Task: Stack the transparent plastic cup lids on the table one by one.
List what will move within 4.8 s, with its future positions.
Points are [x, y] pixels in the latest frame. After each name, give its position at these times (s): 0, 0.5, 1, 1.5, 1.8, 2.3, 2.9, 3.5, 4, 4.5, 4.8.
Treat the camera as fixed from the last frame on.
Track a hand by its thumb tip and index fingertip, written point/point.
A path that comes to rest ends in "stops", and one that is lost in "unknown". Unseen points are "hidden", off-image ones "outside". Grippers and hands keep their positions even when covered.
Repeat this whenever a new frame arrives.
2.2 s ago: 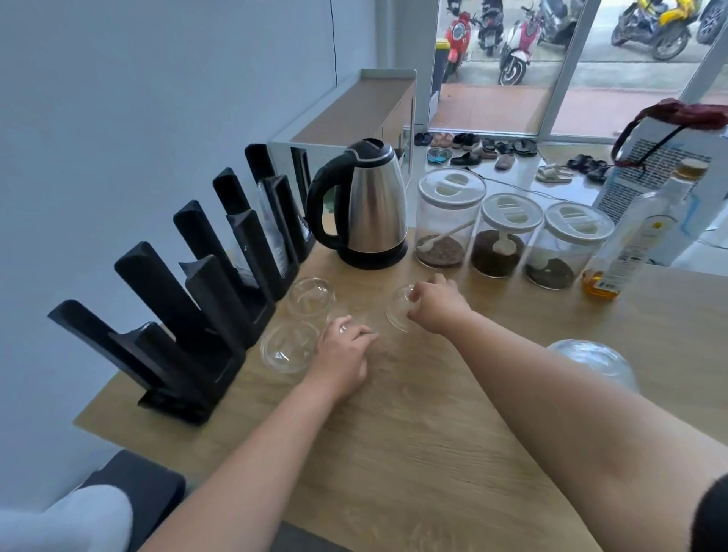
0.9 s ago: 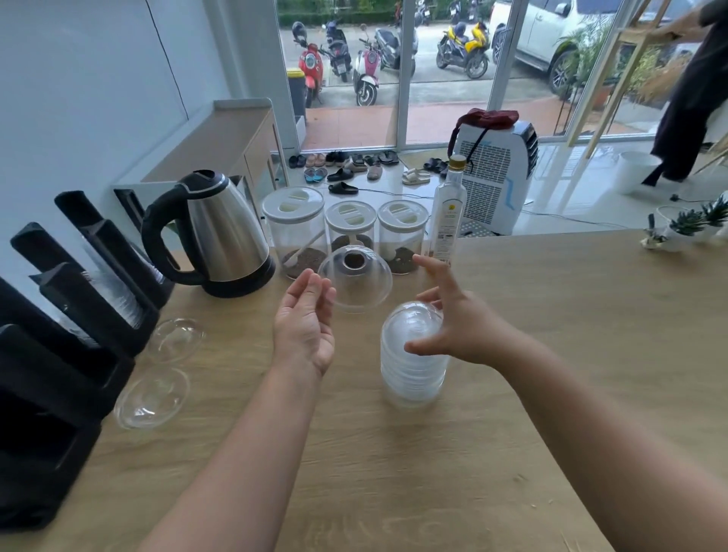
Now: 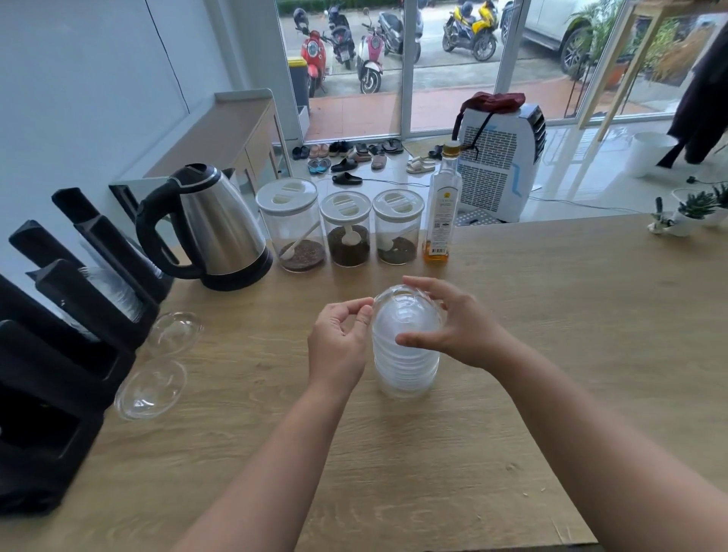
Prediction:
clear plastic dome lid: [173, 333] [173, 333] [173, 333] [173, 333] [173, 333] [165, 334] [191, 346] [230, 322] [331, 272] [401, 313] [402, 325]
clear plastic dome lid: [151, 388] [151, 388] [151, 388] [151, 388] [151, 388] [136, 403] [158, 415] [192, 400] [264, 307] [335, 265] [386, 288]
left hand: [369, 305]/[372, 302] [371, 314]/[375, 308] [342, 306]/[343, 296] [221, 340]/[216, 329] [170, 405]/[161, 390] [155, 414]/[157, 407] [123, 429]/[124, 421] [220, 405]/[182, 368] [291, 325]/[255, 281] [360, 288]/[321, 232] [409, 313]/[376, 251]
right hand: [395, 343]/[400, 278] [396, 349]/[400, 286] [378, 323]/[384, 254] [260, 293]/[260, 263] [220, 334]/[214, 304] [175, 331]/[167, 314] [185, 357]/[192, 339] [222, 338]/[234, 305] [315, 290]/[334, 236] [388, 332]/[399, 276] [389, 342]/[417, 280]

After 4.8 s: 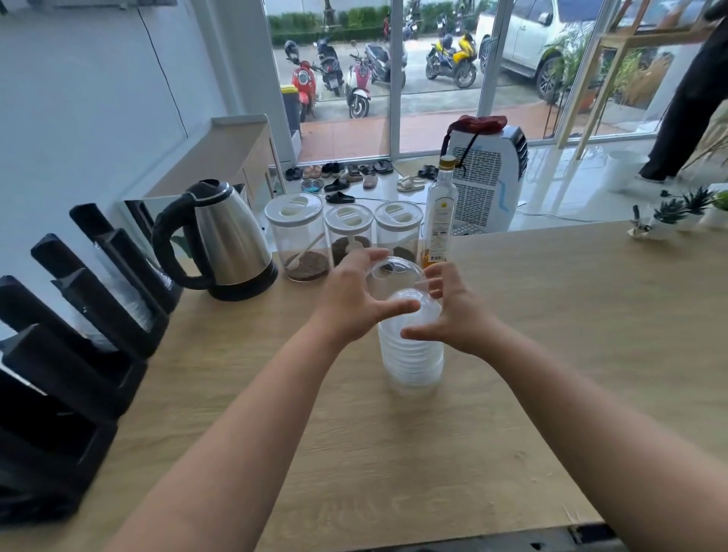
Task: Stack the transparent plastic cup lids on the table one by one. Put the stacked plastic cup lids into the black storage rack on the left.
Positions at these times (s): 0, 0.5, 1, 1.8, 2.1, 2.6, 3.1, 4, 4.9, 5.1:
clear plastic dome lid: [397, 285] [410, 308] [419, 317] hidden hidden hidden hidden hidden hidden hidden
stack of clear plastic lids: [412, 344] [412, 344] [412, 344] [428, 352] [423, 356] [388, 325] [184, 249] outside [29, 223] [37, 236]
left hand: [420, 306]/[385, 252] [432, 330]/[409, 274] [437, 340]/[400, 286] [408, 320]/[406, 322] [405, 325]/[402, 327] [354, 301]/[371, 295] [129, 201]/[178, 199] outside outside/[33, 194] outside/[43, 214]
right hand: [400, 336]/[423, 278] [405, 347]/[422, 270] [428, 365]/[438, 292] [453, 324]/[429, 316] [447, 327]/[421, 319] [414, 301]/[388, 289] [204, 175]/[164, 231] outside [18, 185]/[39, 194] [14, 196]/[47, 209]

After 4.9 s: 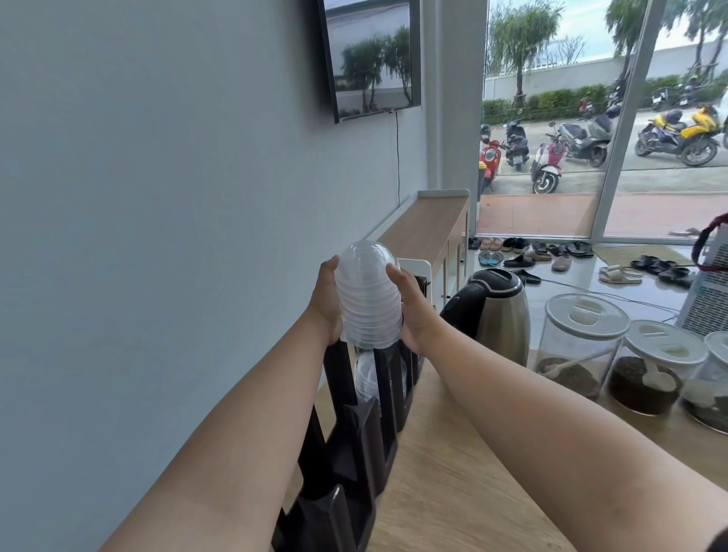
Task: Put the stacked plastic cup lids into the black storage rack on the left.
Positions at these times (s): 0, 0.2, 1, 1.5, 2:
stack of clear plastic lids: [369, 295] [367, 305] [370, 325] stops
left hand: [342, 258]/[378, 271] [344, 274]/[373, 286] [338, 293]/[350, 298] [354, 282]/[356, 284] [352, 284]/[355, 284]
right hand: [385, 267]/[380, 270] [383, 277]/[376, 282] [391, 292]/[384, 283] [395, 297]/[389, 281] [386, 293]/[381, 278]

